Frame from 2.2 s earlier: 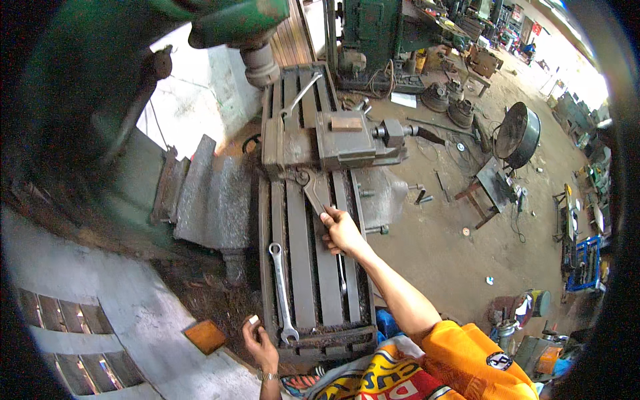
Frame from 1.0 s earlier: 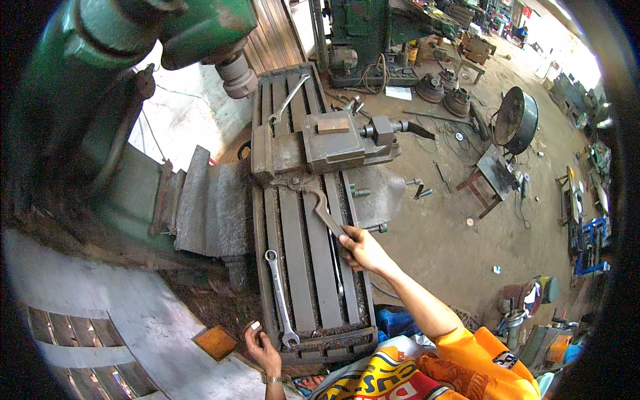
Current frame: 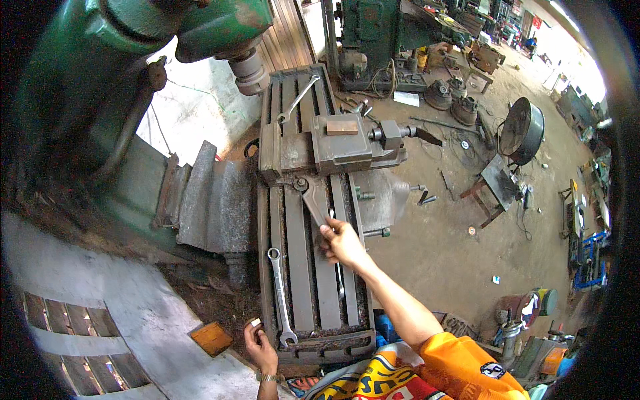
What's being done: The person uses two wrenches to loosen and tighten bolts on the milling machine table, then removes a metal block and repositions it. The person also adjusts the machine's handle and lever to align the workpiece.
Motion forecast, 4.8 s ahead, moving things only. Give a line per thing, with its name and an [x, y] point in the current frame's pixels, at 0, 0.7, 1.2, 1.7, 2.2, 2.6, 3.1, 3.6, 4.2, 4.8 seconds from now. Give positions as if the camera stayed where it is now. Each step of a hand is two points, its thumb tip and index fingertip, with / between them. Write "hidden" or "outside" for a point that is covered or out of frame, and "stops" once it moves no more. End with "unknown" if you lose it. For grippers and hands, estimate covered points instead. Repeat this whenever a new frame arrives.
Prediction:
dark steel hook spanner: [317, 213] [323, 211] [321, 210] [323, 211] [339, 193] [335, 204] [325, 225] [328, 220] [313, 216] [317, 218]
right hand: [321, 229]/[326, 218] [329, 223]/[335, 212] [326, 222]/[326, 217] [329, 222]/[331, 214] [351, 199]/[361, 199] [340, 211]/[349, 208] [322, 245]/[326, 236] [326, 236]/[332, 237] [317, 228]/[321, 226] [321, 231]/[320, 246]

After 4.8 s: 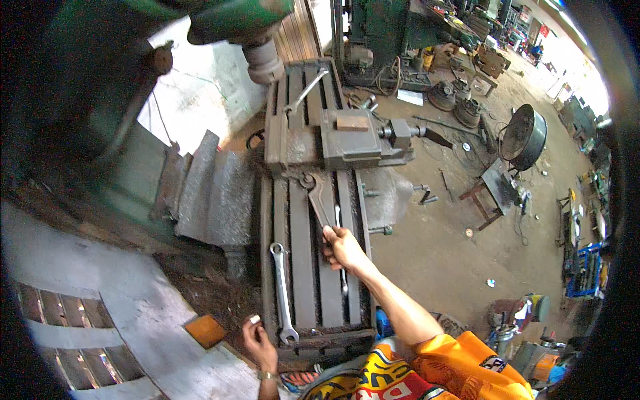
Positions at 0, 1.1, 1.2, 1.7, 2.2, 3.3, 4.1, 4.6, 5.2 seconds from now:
dark steel hook spanner: [321, 214] [325, 208] [324, 204] [334, 210] [329, 183] [348, 203] [336, 199] [344, 204] [349, 201]
right hand: [325, 227]/[323, 242] [327, 222]/[332, 237] [328, 222]/[333, 237] [342, 224]/[341, 221] [343, 181]/[345, 177] [367, 227]/[360, 213] [346, 212]/[341, 198] [359, 222]/[353, 208] [359, 216]/[355, 202]

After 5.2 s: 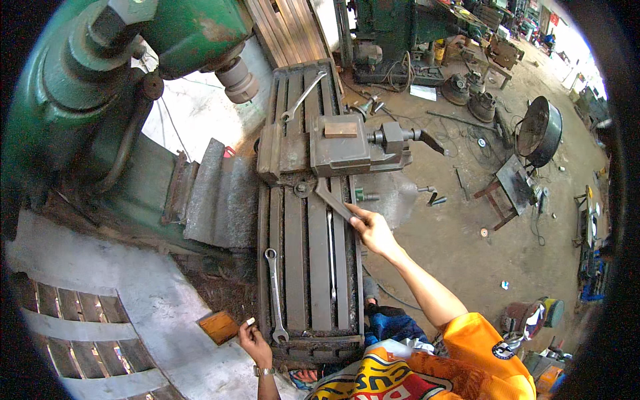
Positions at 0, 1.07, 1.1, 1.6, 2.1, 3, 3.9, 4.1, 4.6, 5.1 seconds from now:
dark steel hook spanner: [340, 208] [309, 247] stops
gray machine vise with crank handle: [334, 146] [334, 146] [334, 146] [335, 144] [333, 148] [326, 159] [324, 161] [328, 157] [333, 143] [337, 137]
left hand: [255, 330]/[250, 323] [252, 136]/[257, 130] [255, 130]/[260, 125] [268, 126]/[269, 124] [268, 126]/[272, 125] [269, 125]/[274, 123] [271, 127]/[273, 122] [269, 132]/[270, 125] [273, 159]/[259, 134] [278, 160]/[264, 137]
right hand: [352, 222]/[349, 208] [424, 166]/[420, 162] [430, 154]/[426, 148] [426, 131]/[418, 133] [431, 145]/[421, 148] [427, 166]/[414, 168] [427, 185]/[414, 187] [431, 171]/[418, 173] [435, 149]/[421, 151] [432, 122]/[419, 124]

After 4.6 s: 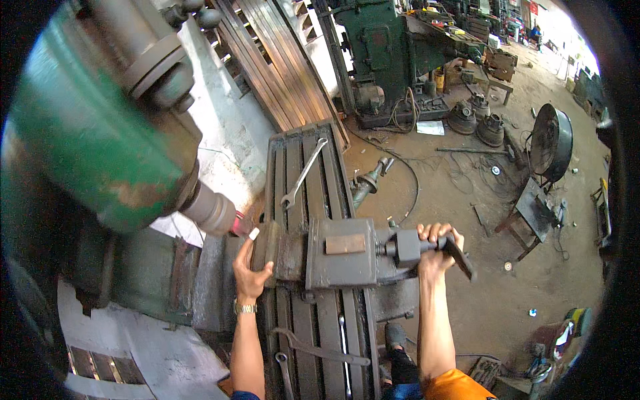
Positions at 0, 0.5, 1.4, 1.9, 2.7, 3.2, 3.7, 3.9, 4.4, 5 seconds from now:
gray machine vise with crank handle: [339, 254] [345, 238] [335, 251] [343, 242] [341, 253] [334, 267] [343, 256] [344, 256] [349, 254] [349, 245]
left hand: [275, 263]/[257, 232] [281, 261]/[262, 235] [273, 255]/[253, 222] [279, 257]/[255, 230] [278, 260]/[257, 227] [271, 265]/[251, 230] [282, 273]/[251, 248] [283, 273]/[251, 250] [281, 273]/[252, 251] [282, 274]/[254, 245]
right hand: [458, 230]/[443, 236] [453, 194]/[439, 199] [458, 238]/[440, 239] [457, 206]/[441, 212] [462, 234]/[446, 242] [459, 256]/[442, 268] [452, 207]/[445, 222] [451, 204]/[446, 219] [458, 198]/[451, 214] [455, 190]/[445, 203]

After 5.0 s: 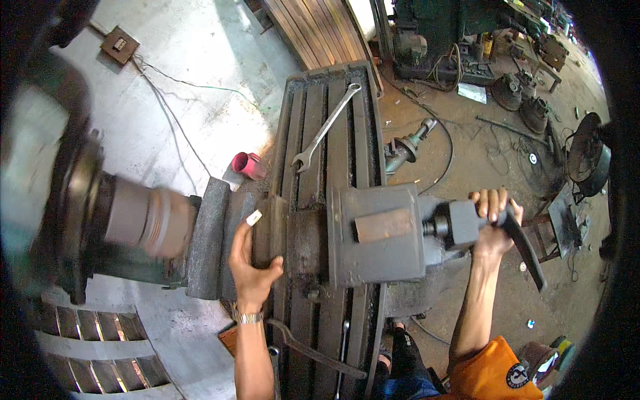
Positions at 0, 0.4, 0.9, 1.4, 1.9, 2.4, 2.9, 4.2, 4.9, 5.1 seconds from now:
gray machine vise with crank handle: [373, 236] [376, 230] [367, 238] [375, 208] [377, 201] [380, 208] [374, 197] [372, 225] [370, 236] [369, 238]
left hand: [284, 261]/[251, 221] [289, 245]/[251, 202] [274, 235]/[234, 201] [291, 247]/[256, 215] [297, 243]/[259, 218] [293, 249]/[263, 220] [299, 247]/[266, 225] [289, 275]/[246, 245] [278, 264]/[243, 232] [277, 267]/[244, 235]
right hand: [518, 197]/[504, 211] [519, 190]/[505, 202] [515, 212]/[500, 219] [497, 145]/[488, 145] [494, 123]/[481, 125] [502, 142]/[488, 140] [487, 116]/[476, 120] [495, 154]/[490, 175] [511, 198]/[500, 215] [518, 205]/[505, 222]

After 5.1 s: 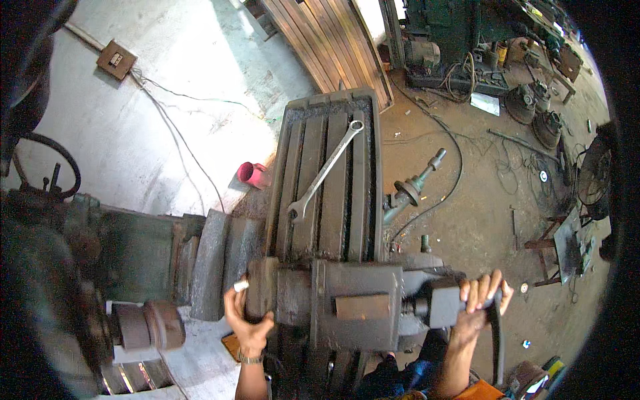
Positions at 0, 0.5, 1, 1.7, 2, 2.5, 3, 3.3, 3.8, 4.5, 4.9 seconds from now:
gray machine vise with crank handle: [353, 305] [350, 311] [353, 295] [347, 310] [363, 279] [356, 293] [366, 266] [356, 296] [368, 267] [356, 304] [365, 282]
left hand: [270, 314]/[239, 282] [268, 303]/[237, 269] [275, 304]/[241, 275] [268, 292]/[241, 256] [284, 306]/[255, 286] [275, 294]/[241, 259] [291, 307]/[259, 291] [275, 298]/[241, 263] [293, 310]/[258, 298] [277, 313]/[245, 284] [288, 318]/[251, 298]
right hand: [511, 279]/[493, 296] [504, 295]/[487, 309] [505, 249]/[490, 262] [495, 305]/[478, 314] [507, 208]/[492, 214] [507, 261]/[492, 268] [493, 173]/[480, 180] [506, 260]/[492, 269] [494, 172]/[483, 181] [507, 259]/[492, 266] [496, 199]/[487, 211]

